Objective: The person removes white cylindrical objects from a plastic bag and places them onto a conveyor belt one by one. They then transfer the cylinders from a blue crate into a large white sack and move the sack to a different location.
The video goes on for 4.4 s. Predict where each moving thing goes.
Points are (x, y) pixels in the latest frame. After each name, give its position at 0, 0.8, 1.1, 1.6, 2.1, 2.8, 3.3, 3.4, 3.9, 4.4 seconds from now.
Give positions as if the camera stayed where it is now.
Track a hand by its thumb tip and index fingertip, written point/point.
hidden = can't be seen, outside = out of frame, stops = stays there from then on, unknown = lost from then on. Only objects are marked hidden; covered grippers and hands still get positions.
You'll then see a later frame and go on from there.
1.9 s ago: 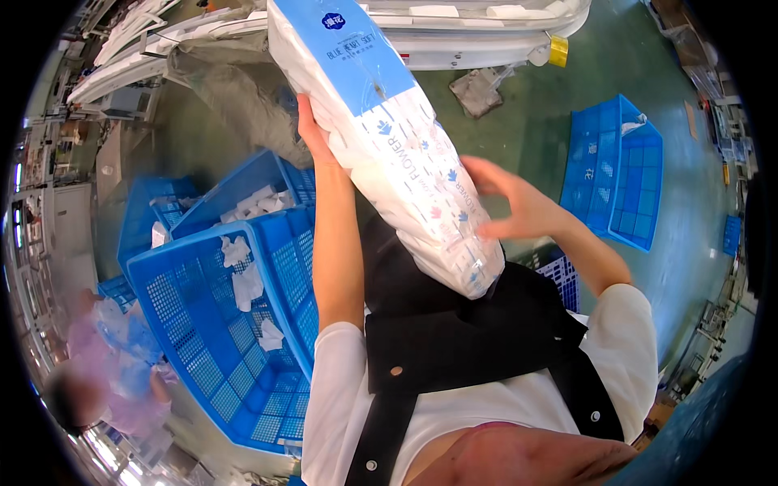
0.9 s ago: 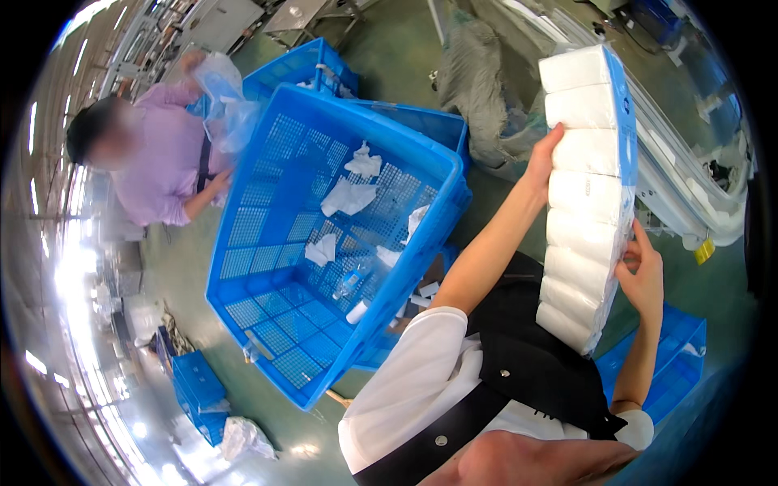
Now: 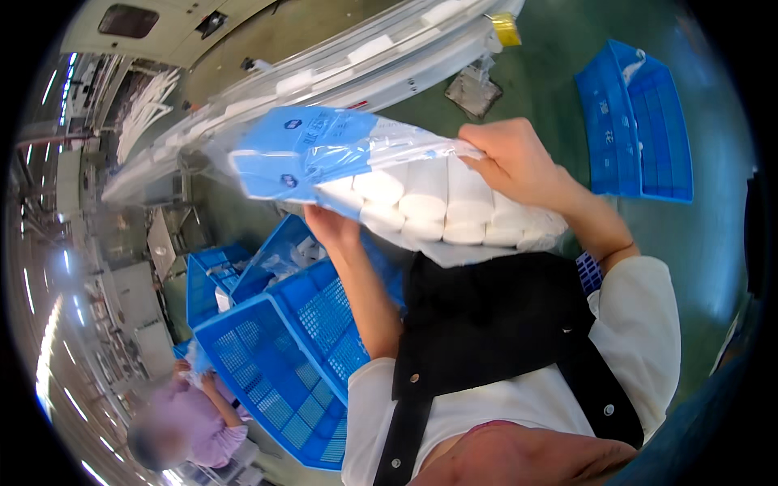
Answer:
blue and clear plastic bag of rolls: (389, 182) (527, 62) (555, 63) (548, 70) (542, 45) (583, 78) (619, 49) (625, 41) outside outside
left hand: (305, 188)/(313, 165) (526, 119)/(532, 117) (591, 99)/(592, 92) (604, 87)/(600, 81) (621, 77)/(618, 75) (629, 80)/(624, 80) (653, 75)/(653, 71) (656, 68)/(656, 65) (634, 8)/(631, 7) outside
right hand: (459, 158)/(471, 151) (583, 29)/(593, 36) (594, 48)/(607, 58) (559, 53)/(566, 43) outside (579, 36)/(590, 36) (642, 40)/(650, 50) (647, 37)/(654, 47) outside outside

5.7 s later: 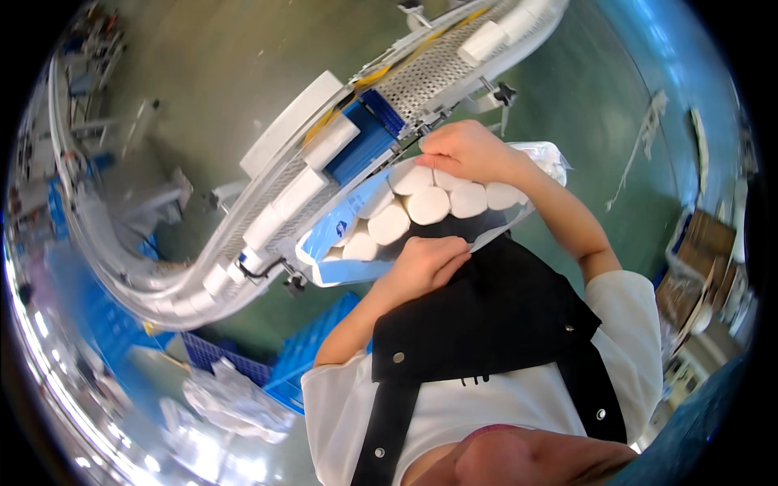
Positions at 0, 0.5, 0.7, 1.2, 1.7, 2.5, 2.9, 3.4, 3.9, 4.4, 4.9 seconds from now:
blue and clear plastic bag of rolls: (425, 209) (407, 198) (407, 196) (402, 206) (398, 205) (402, 206) (404, 203) (412, 190) (408, 195) (406, 200) (414, 188)
white paper roll: (428, 205) (413, 187) (414, 193) (423, 210) (404, 103) (385, 110) stops
white paper roll: (389, 224) (378, 220) (380, 223) (377, 221) (381, 224) (373, 232) (423, 96) (431, 83) stops
white paper roll: (411, 177) (379, 168) (380, 171) (383, 168) (386, 171) (388, 164) (383, 171) (387, 165) (386, 174) (435, 124) (470, 66)
left hand: (466, 258)/(460, 256) (464, 235)/(460, 232) (455, 244)/(456, 236) (455, 263)/(459, 251) (449, 257)/(451, 247) (445, 259)/(450, 250) (452, 255)/(455, 250) (464, 245)/(460, 241) (461, 242)/(459, 241) (461, 246)/(456, 247) (474, 242)/(464, 241)
right hand: (423, 163)/(443, 159) (426, 193)/(399, 169) (427, 204)/(398, 184) (428, 224)/(389, 207) (400, 84)/(404, 77) (389, 227)/(363, 221) (448, 84)/(431, 61) (442, 70)/(448, 59) (401, 182)/(383, 164) (478, 114)/(454, 72) (501, 57)/(482, 44)

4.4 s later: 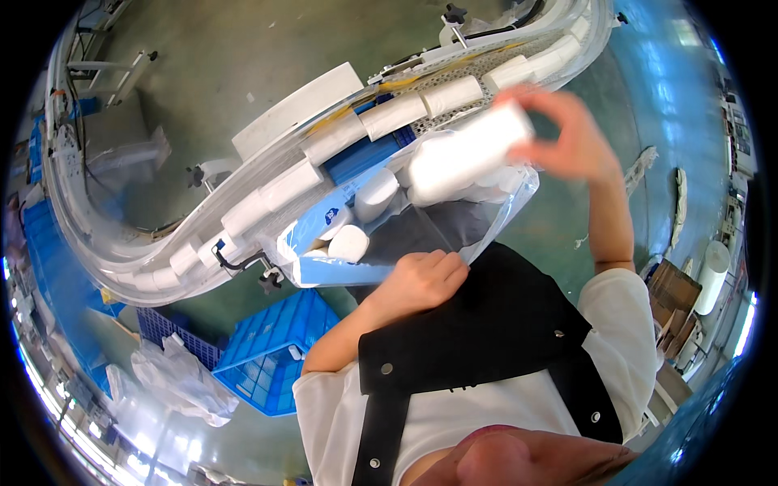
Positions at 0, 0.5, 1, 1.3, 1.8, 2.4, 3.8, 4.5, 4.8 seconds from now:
blue and clear plastic bag of rolls: (411, 216) (421, 205) (497, 212) (534, 216) (632, 209) (660, 112) outside outside outside
white paper roll: (468, 152) (502, 97) (448, 165) (544, 187) (627, 199) (664, 129) outside outside outside
right hand: (513, 154)/(501, 106) (534, 98)/(518, 78) (479, 148)/(458, 137) (572, 185)/(556, 167) (642, 205)/(635, 192) (678, 138)/(671, 130) outside outside outside

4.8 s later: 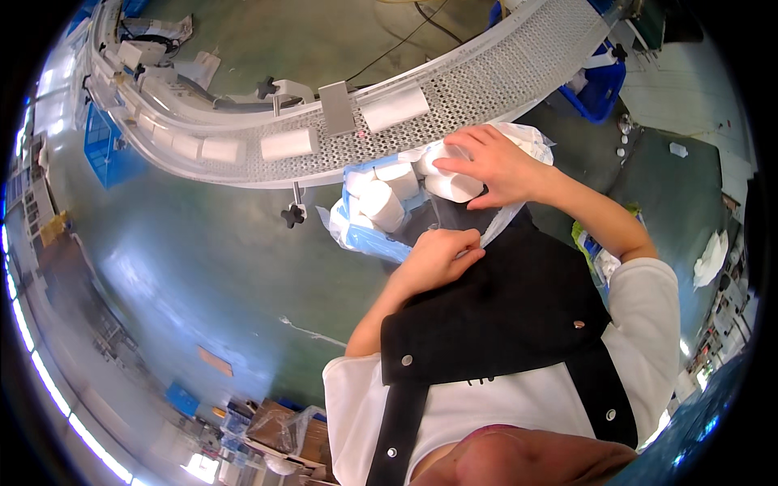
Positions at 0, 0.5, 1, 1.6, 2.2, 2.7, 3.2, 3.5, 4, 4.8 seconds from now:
blue and clear plastic bag of rolls: (435, 200) (418, 201) (439, 190) (447, 186) (448, 189) (437, 192) (437, 188) (429, 192) (449, 182) (433, 194)
white paper roll: (394, 111) (394, 111) (394, 111) (394, 111) (394, 111) (302, 143) (287, 147) (275, 154) stops
white paper roll: (455, 185) (465, 169) (490, 86) (485, 82) (448, 89) (347, 134) (340, 141) (327, 144) stops
white paper roll: (442, 159) (454, 146) (512, 70) (531, 53) (534, 47) (534, 47) (534, 47) (534, 47) (531, 49) (386, 125)
left hand: (481, 254)/(470, 252) (473, 249)/(464, 248) (482, 245)/(471, 241) (485, 238)/(474, 236) stops
right hand: (473, 198)/(442, 165) (504, 178)/(476, 146) (515, 82)/(499, 64) (535, 48)/(530, 29) (468, 96)/(458, 79) (373, 133)/(367, 125) (376, 137)/(354, 117) (384, 150)/(348, 129) (559, 52)/(546, 31) (422, 130)/(415, 114)

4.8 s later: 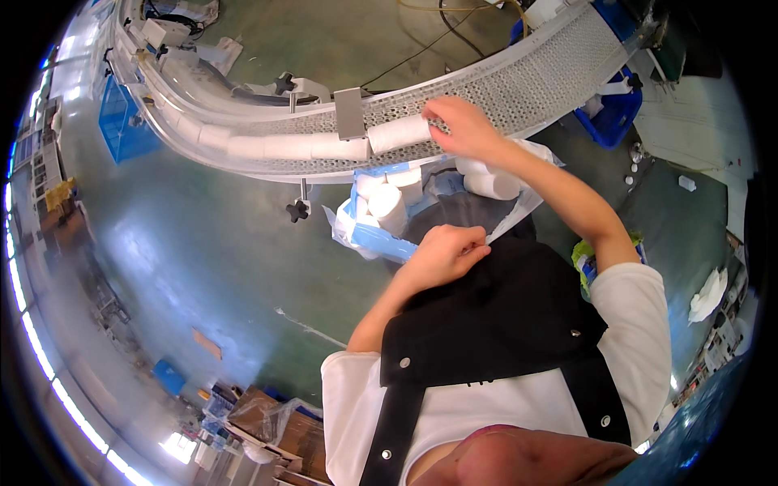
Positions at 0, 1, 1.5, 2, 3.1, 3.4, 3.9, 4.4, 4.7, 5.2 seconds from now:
blue and clear plastic bag of rolls: (438, 204) (434, 209) (446, 203) (434, 203) (423, 202) (412, 210) (419, 203) (439, 197) (468, 201) (479, 197)
white paper roll: (405, 183) (420, 183) (494, 96) (464, 124) stops
white paper roll: hidden hidden hidden hidden hidden hidden hidden (403, 184) (515, 100) (494, 97)
white paper roll: hidden hidden hidden hidden hidden hidden hidden hidden (528, 124) (512, 107)
left hand: (486, 252)/(474, 250) (491, 245)/(478, 244) (497, 247)/(485, 244) (491, 247)/(480, 246) (423, 218)/(415, 222) (424, 217)/(416, 221) (444, 211)/(435, 214) (484, 236)/(474, 236) (495, 258)/(483, 257) (501, 246)/(489, 245)
right hand: (433, 141)/(428, 124) (427, 191)/(416, 160) (512, 88)/(513, 79) (422, 210)/(406, 174) (401, 211)/(368, 185) (404, 222)/(362, 200) (409, 216)/(371, 200) (423, 218)/(399, 200) (540, 121)/(530, 88) (515, 86)/(512, 77)

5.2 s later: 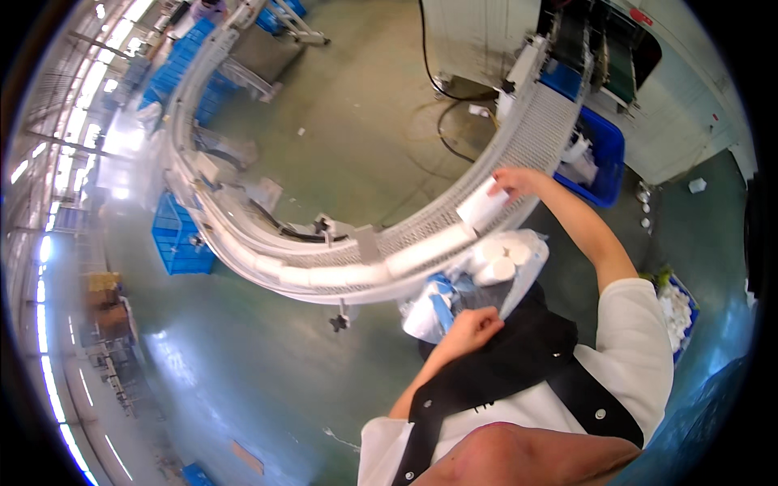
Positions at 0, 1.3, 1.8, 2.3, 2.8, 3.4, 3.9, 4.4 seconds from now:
blue and clear plastic bag of rolls: (474, 289) (476, 289) (462, 288) (466, 291) (456, 292) (459, 300) (456, 308) (468, 292)
white paper roll: (492, 210) (517, 172) stops
white paper roll: hidden hidden hidden (410, 323) (512, 173) (538, 144) (555, 107) (554, 118)
white paper roll: hidden hidden hidden hidden (520, 183) (543, 149) (537, 143) (537, 143)
left hand: (501, 324)/(491, 326) (480, 337)/(477, 336) (421, 332)/(419, 326) (386, 324)/(387, 320) (357, 339)/(364, 332) (361, 355)/(367, 344) (364, 363)/(367, 352) (386, 340)/(365, 332)
right hand: (493, 192)/(491, 185) (447, 317)/(441, 291) (409, 332)/(389, 311) (416, 331)/(392, 311) (523, 174)/(515, 160) (537, 131)/(532, 130) (552, 97)/(552, 90) (524, 149)/(518, 141)

